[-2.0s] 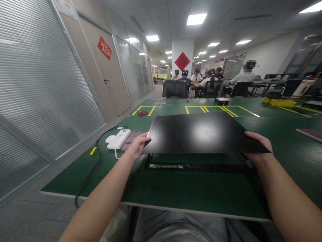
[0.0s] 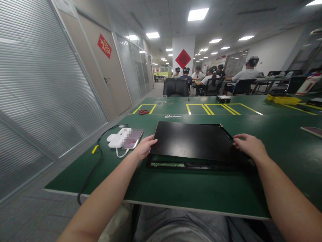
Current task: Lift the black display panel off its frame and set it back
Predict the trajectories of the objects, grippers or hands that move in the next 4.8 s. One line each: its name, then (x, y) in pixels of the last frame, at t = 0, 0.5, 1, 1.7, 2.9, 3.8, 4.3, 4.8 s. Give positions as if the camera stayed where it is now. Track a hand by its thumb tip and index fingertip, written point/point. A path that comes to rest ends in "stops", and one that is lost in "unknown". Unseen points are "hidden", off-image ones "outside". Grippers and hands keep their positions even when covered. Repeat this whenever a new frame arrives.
black display frame with green circuit strip: (195, 149) (195, 149) (195, 149) (195, 149) (195, 149) (194, 144) stops
left hand: (160, 142)/(161, 136) (160, 141)/(161, 135) (161, 140)/(162, 136) (158, 145)/(157, 142) (154, 146)/(154, 144) (158, 142)/(156, 136) (157, 138)/(155, 134) (158, 138)/(154, 134)

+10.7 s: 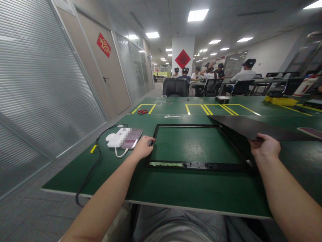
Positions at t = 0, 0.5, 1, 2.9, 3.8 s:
black display panel: hidden hidden (195, 131) (192, 141) (193, 141)
left hand: (151, 147)/(155, 141) (152, 134)/(153, 133) (150, 135)/(153, 133) (160, 141)/(159, 133) (161, 140)/(158, 136)

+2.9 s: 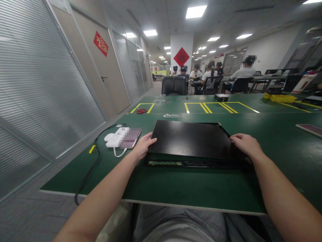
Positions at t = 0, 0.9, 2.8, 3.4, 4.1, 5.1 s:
black display frame with green circuit strip: (192, 148) (192, 148) (192, 148) (192, 148) (189, 141) (190, 142)
left hand: (159, 140)/(158, 132) (160, 139)/(157, 135) (153, 146)/(152, 143) (151, 146)/(154, 142) (155, 139)/(153, 131) (157, 134)/(154, 130)

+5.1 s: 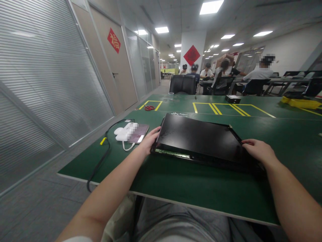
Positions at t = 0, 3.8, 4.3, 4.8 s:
black display panel: (199, 136) hidden hidden (258, 126)
left hand: (164, 132)/(162, 127) (156, 143)/(161, 138) (156, 143)/(161, 138) (158, 139)/(160, 136)

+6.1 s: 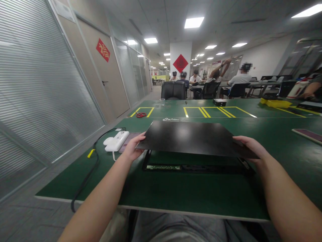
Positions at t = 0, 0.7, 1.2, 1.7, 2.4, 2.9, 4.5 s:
black display panel: (190, 138) (186, 141) (189, 145) stops
left hand: (145, 138)/(152, 131) (147, 144)/(151, 138) (156, 143)/(154, 143) (155, 142)/(153, 144) (154, 142)/(154, 146) (155, 144)/(154, 146) (150, 146)/(151, 141)
right hand: (232, 139)/(233, 136) (233, 135)/(229, 136) (233, 136)/(231, 138) (231, 138)/(231, 137) (229, 139)/(230, 138) (227, 142)/(227, 141) unknown

